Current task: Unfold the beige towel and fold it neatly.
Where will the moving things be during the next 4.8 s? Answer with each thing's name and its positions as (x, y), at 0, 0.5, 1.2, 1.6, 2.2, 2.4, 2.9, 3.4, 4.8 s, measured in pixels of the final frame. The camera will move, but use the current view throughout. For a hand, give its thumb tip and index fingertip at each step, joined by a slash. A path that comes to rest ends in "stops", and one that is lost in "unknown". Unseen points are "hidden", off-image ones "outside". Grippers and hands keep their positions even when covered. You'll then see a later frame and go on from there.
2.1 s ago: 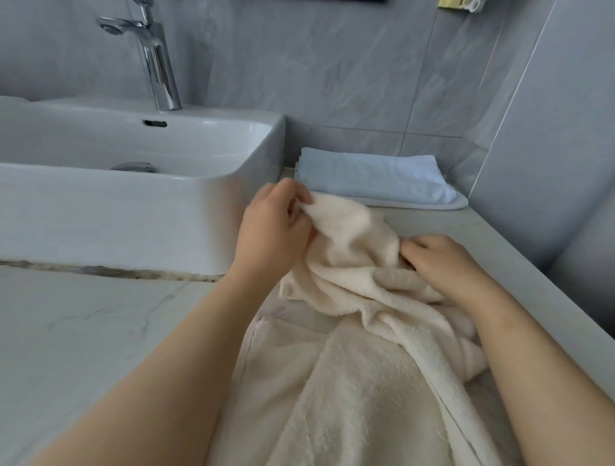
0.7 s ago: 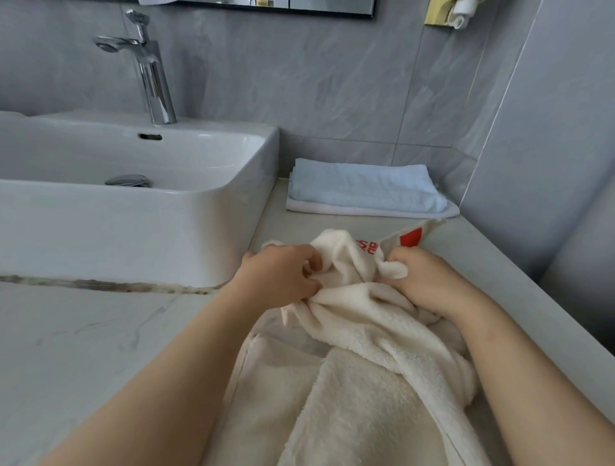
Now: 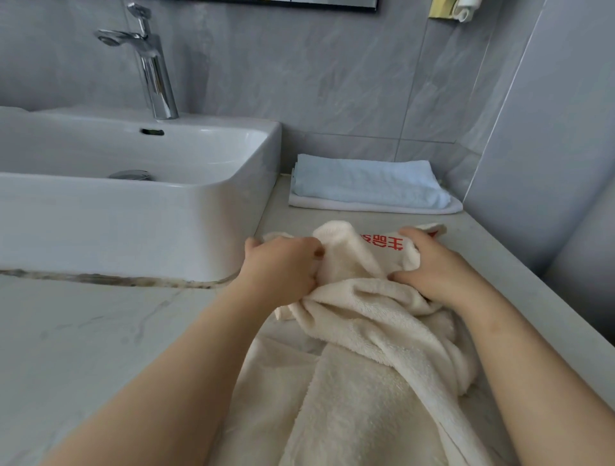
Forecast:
beige towel with red print: (356, 346) (360, 340) (352, 356) (365, 303) (360, 274) (357, 275) (377, 291) (401, 290) (353, 242)
left hand: (312, 260)/(324, 249) (340, 235)/(344, 216) (328, 258)/(319, 250) (332, 171)/(327, 163) (347, 184)/(330, 163) (336, 184)/(324, 169) (339, 250)/(334, 245) (368, 257)/(371, 273) (330, 220)/(350, 228)
right hand: (386, 276)/(393, 226) (435, 228)/(428, 219) (370, 253)/(375, 261) (407, 195)/(412, 189) (378, 184)/(395, 166) (391, 178)/(405, 160) (410, 239)/(418, 241) (431, 249)/(424, 247) (388, 225)/(378, 218)

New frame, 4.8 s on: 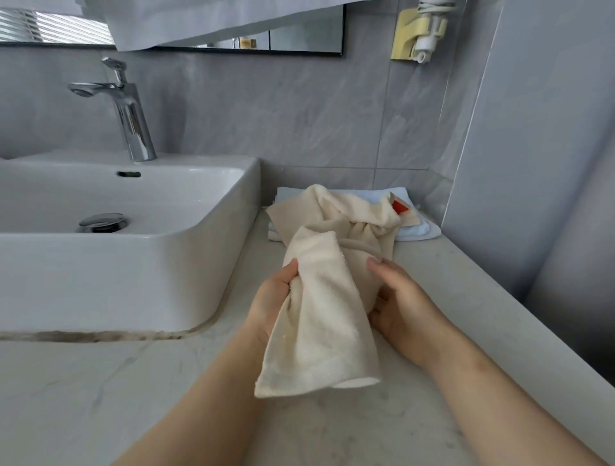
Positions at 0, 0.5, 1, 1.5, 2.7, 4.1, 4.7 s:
beige towel with red print: (329, 279) (332, 298) (349, 308) (367, 322) (352, 413) (345, 317) (342, 296)
left hand: (305, 258)/(324, 266) (271, 265)/(269, 260) (331, 304)/(325, 268) (327, 329)/(327, 308) (312, 362)/(323, 338) (307, 204)/(312, 192) (305, 197)/(308, 200)
right hand: (363, 260)/(354, 251) (467, 230)/(449, 242) (429, 305)/(416, 284) (462, 311)/(456, 304) (392, 344)/(393, 337) (382, 222)/(378, 212) (369, 214)/(381, 201)

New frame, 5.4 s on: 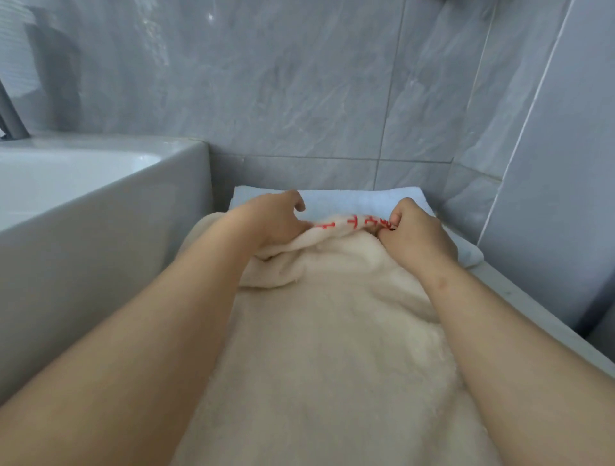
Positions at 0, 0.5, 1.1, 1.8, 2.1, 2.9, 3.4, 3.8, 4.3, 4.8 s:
beige towel with red print: (332, 356) (329, 333) (330, 340) (327, 343) (337, 352) outside outside hidden hidden hidden
left hand: (317, 217)/(304, 211) (266, 132)/(269, 123) (288, 212)/(284, 211) (303, 222)/(294, 210) (291, 225)/(288, 217) outside/(234, 397) unknown
right hand: (370, 220)/(388, 223) (402, 164)/(410, 159) (384, 218)/(381, 196) (355, 220)/(373, 219) (358, 239)/(383, 224) outside/(475, 426) unknown

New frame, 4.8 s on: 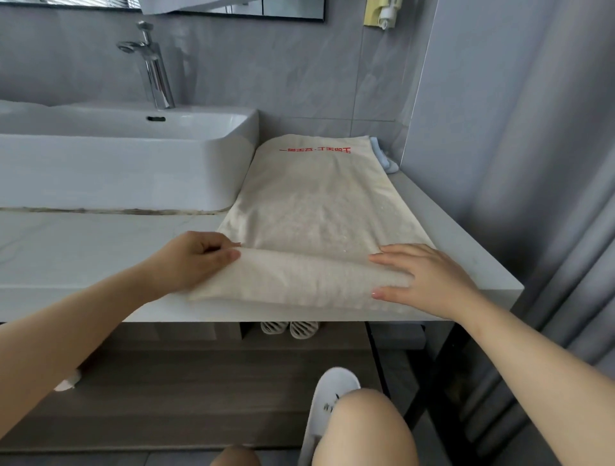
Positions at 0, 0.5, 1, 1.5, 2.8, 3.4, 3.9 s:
beige towel with red print: (317, 231) (324, 218) (325, 218) (326, 215) (320, 220) (330, 239) (326, 211)
left hand: (238, 251)/(244, 261) (279, 274)/(283, 245) (264, 226)/(265, 238) (265, 211)/(258, 223) (257, 206)/(250, 218) (264, 211)/(261, 218) (250, 146)/(256, 140)
right hand: (366, 289)/(362, 252) (393, 236)/(395, 246) (386, 233)/(398, 250) (427, 231)/(444, 234) (385, 220)/(401, 235) (398, 227)/(425, 228) (391, 173)/(380, 162)

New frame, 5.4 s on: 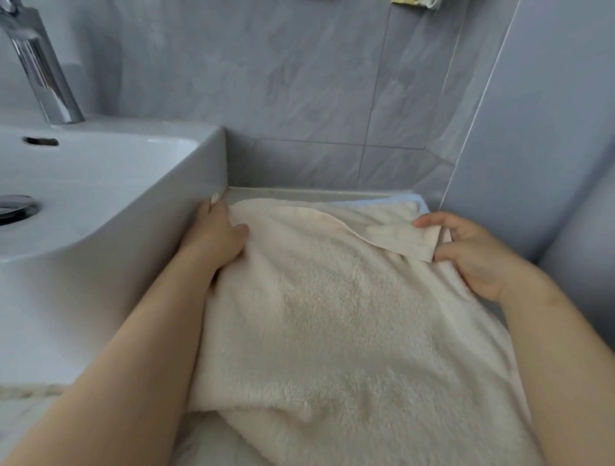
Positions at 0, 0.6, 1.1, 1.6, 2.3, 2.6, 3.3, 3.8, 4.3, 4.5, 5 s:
beige towel with red print: (351, 331) (334, 325) (333, 323) (335, 322) (353, 314) (382, 355) hidden hidden hidden hidden hidden
left hand: (242, 221)/(221, 199) (236, 217)/(222, 199) (230, 203)/(226, 185) (230, 174)/(233, 165) (250, 192)/(224, 196) (232, 315)/(189, 318) unknown
right hand: (424, 263)/(410, 232) (418, 221)/(418, 224) (403, 214)/(410, 224) (413, 189)/(422, 201) (471, 184)/(478, 185) (498, 254)/(512, 263) unknown

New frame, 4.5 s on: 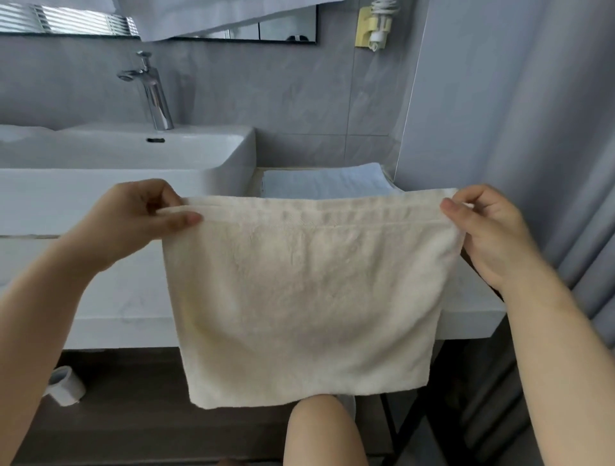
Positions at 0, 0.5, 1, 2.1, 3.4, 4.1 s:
beige towel with red print: (309, 298) (311, 297) (293, 298) (302, 297) (335, 257) (337, 236)
left hand: (202, 218)/(187, 216) (204, 209)/(190, 213) (193, 199)/(183, 207) (224, 203)/(207, 189) (257, 175)/(248, 178) (244, 188)/(245, 193)
right hand: (448, 204)/(449, 210) (417, 193)/(436, 217) (404, 240)/(441, 230) (409, 227)/(409, 205) (418, 177)/(413, 181) (419, 187)/(427, 187)

